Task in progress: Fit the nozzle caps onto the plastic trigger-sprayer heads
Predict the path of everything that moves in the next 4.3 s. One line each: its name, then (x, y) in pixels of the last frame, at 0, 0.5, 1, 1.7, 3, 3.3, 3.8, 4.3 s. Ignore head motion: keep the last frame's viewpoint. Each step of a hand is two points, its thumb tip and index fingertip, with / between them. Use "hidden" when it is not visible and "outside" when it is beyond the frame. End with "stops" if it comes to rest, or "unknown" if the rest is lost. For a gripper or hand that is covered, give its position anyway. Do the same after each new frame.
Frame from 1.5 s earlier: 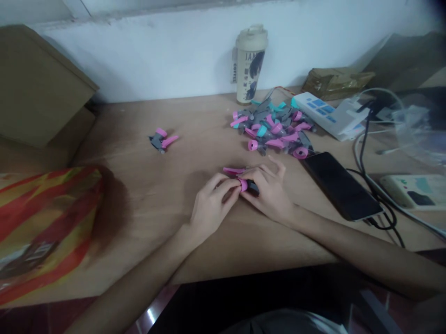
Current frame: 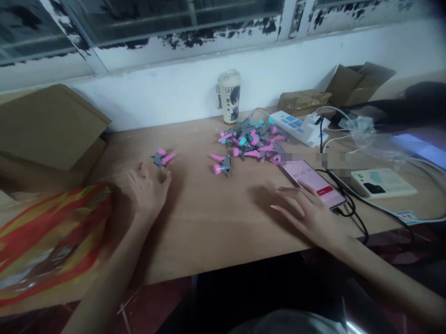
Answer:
pink and grey trigger-sprayer head: (162, 159) (163, 160) (187, 168) (251, 191) (243, 193) (241, 192) (245, 190) (243, 193)
small white ring gasket: hidden hidden hidden (242, 183) hidden hidden (232, 186) (237, 190)
left hand: (174, 176)/(164, 165) (174, 162)/(162, 153) unknown
right hand: (280, 208)/(280, 192) (256, 221)/(252, 213) (247, 191)/(243, 183) (246, 188)/(242, 185) (240, 197)/(245, 195) (240, 195)/(242, 193) (247, 189)/(241, 185) (244, 195)/(238, 189)

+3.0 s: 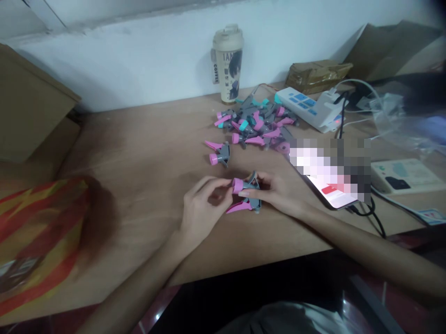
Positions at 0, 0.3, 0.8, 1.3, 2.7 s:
small white ring gasket: hidden hidden (232, 182) (238, 188) (242, 194)
left hand: (227, 192)/(233, 188) (226, 191)/(230, 195) (227, 183)/(230, 190) (234, 190)/(231, 191) (237, 200)/(240, 199)
right hand: (242, 195)/(247, 192) (242, 194)/(243, 190) (249, 186)/(242, 179) (246, 193)/(239, 185) (243, 204)/(235, 191)

